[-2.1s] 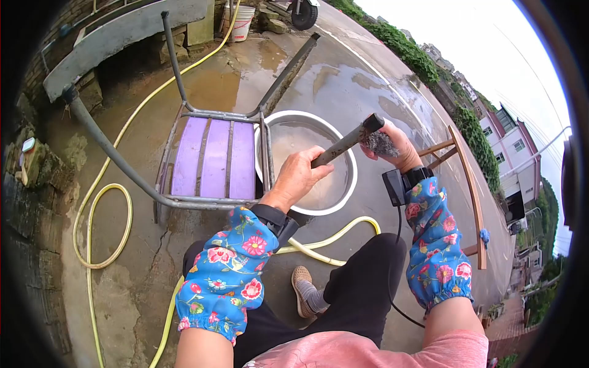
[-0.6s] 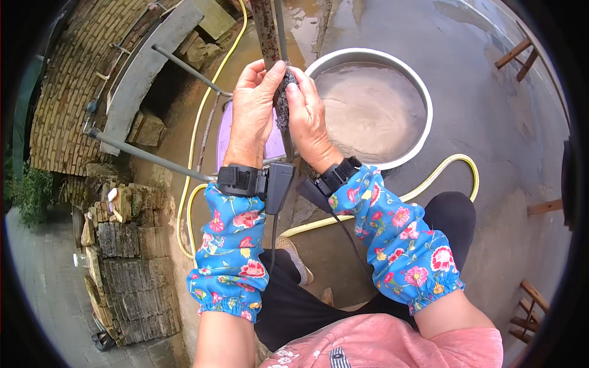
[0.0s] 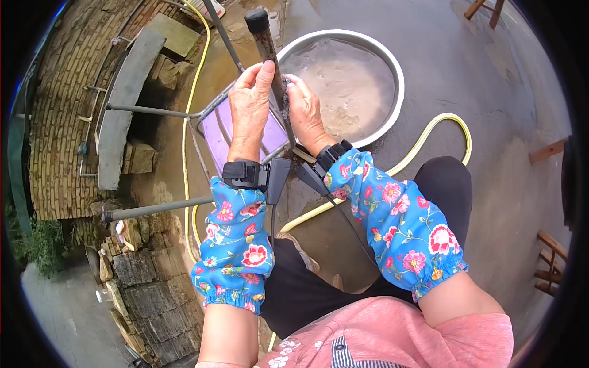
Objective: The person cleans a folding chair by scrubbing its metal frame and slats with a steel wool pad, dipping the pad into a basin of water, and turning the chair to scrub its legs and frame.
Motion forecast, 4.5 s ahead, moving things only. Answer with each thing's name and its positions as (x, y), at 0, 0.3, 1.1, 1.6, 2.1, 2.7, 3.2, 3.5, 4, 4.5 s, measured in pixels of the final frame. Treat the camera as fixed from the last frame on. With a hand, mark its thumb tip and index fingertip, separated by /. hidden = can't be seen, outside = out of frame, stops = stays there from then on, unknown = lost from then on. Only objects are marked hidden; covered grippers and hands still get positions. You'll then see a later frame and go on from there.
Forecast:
metal chair with purple slats: (235, 131) (245, 134) (262, 112) (256, 113) (250, 115) (228, 129) (217, 142) (204, 159) (177, 188) (179, 203)
steel wool pad: (285, 94) (265, 81) (325, 104) (291, 97) (358, 105) (341, 119) (265, 133) (245, 126) (211, 128) (223, 129)
left hand: (266, 64)/(269, 68) (251, 65)/(256, 69) (276, 77)/(280, 78) (281, 80)/(287, 81) (299, 92)/(296, 97) (263, 94)/(261, 105) (202, 116)/(204, 130) (174, 137)/(184, 161) (138, 195)/(150, 209) (139, 216)/(148, 220)
right hand: (292, 90)/(286, 82) (278, 78)/(274, 70) (327, 99)/(322, 96) (298, 108)/(294, 98) (352, 111)/(352, 107) (340, 116)/(337, 110) (276, 135)/(270, 129) (249, 133)/(243, 126) (214, 138)/(208, 136) (221, 136)/(218, 133)

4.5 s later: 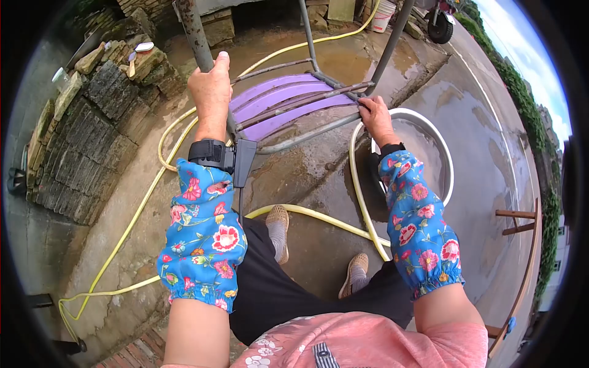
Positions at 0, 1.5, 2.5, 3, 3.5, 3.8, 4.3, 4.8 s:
metal chair with purple slats: (281, 101) (282, 111) (287, 110) (291, 112) (273, 115) (275, 109) (278, 109) (289, 93)
steel wool pad: (364, 106) (280, 149) (306, 137) (306, 142) (310, 142) (355, 116) (282, 150) (258, 118)
left hand: (226, 52)/(225, 68) (235, 72)/(239, 86) (213, 76)/(208, 100) (208, 75)/(204, 95) (215, 78)/(209, 98) (251, 91)/(244, 108) (247, 82)/(240, 105) (245, 75)/(241, 96)
right hand: (356, 107)/(356, 102) (289, 158)/(291, 151) (308, 146)/(308, 140) (308, 148)/(309, 143) (308, 146)/(310, 139) (348, 116)/(352, 112) (285, 159)/(288, 156) (264, 130)/(261, 120)

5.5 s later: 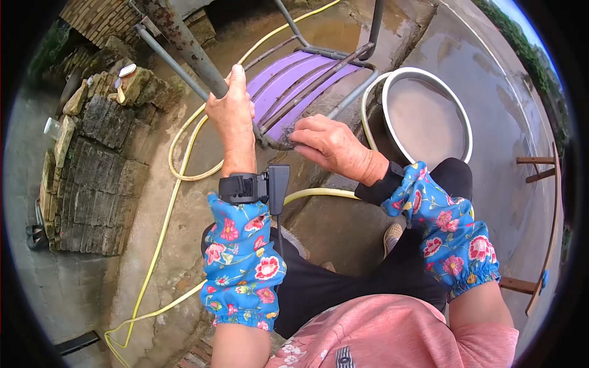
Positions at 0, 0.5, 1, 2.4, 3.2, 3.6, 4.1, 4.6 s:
metal chair with purple slats: (294, 92) (300, 84) (307, 81) (306, 80) (279, 88) (258, 94) (241, 105) (262, 94)
steel wool pad: (289, 136) (332, 89) (355, 80) (357, 86) (335, 123) (321, 57) (219, 96) (273, 86)
left hand: (237, 66)/(241, 84) (232, 63)/(231, 89) (203, 70)/(208, 96) (210, 71)/(209, 93) (246, 123)/(259, 128) (251, 120)/(263, 119) (249, 118)/(261, 117) (240, 121)/(256, 116)
right hand: (302, 149)/(296, 139) (336, 108)/(336, 104) (351, 92)/(353, 86) (369, 69)/(360, 72) (336, 99)/(331, 105) (323, 56)/(325, 43) (222, 102)/(220, 95) (291, 99)/(270, 84)

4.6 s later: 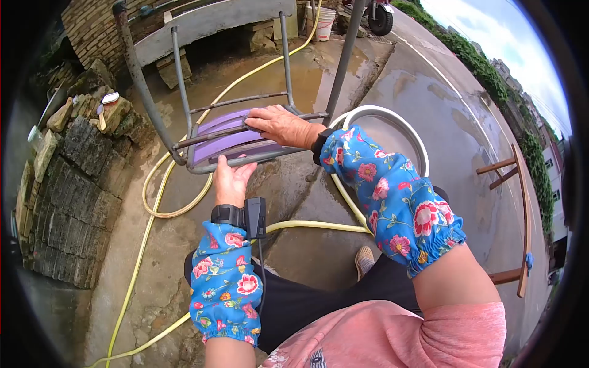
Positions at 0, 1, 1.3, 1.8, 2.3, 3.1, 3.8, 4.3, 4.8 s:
steel wool pad: (250, 123) (311, 142) (311, 148) (315, 145) (326, 104) (354, 5) (345, 37) (327, 93) (326, 100)
left hand: (220, 154)/(233, 151) (246, 146)/(259, 150) (245, 147)/(257, 151) (240, 147)/(253, 149) (243, 145)/(247, 151) stops
right hand: (265, 135)/(248, 122) (315, 152)/(311, 138) (314, 154)/(310, 142) (315, 150)/(316, 136) (315, 101)/(338, 86) (348, 5)/outside (332, 38)/(342, 25) (318, 86)/(321, 74) (318, 95)/(317, 85)

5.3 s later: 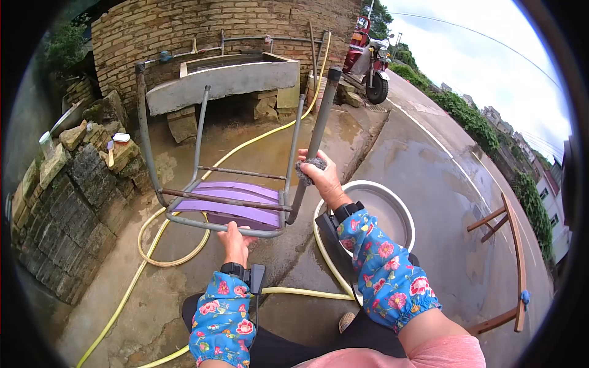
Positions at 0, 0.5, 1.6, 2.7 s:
steel wool pad: (311, 168) (333, 106) (322, 97) (292, 212)
right hand: (304, 156)/(304, 144) (345, 90)/(316, 98) (323, 88)/(319, 87) (281, 202)/(287, 195)

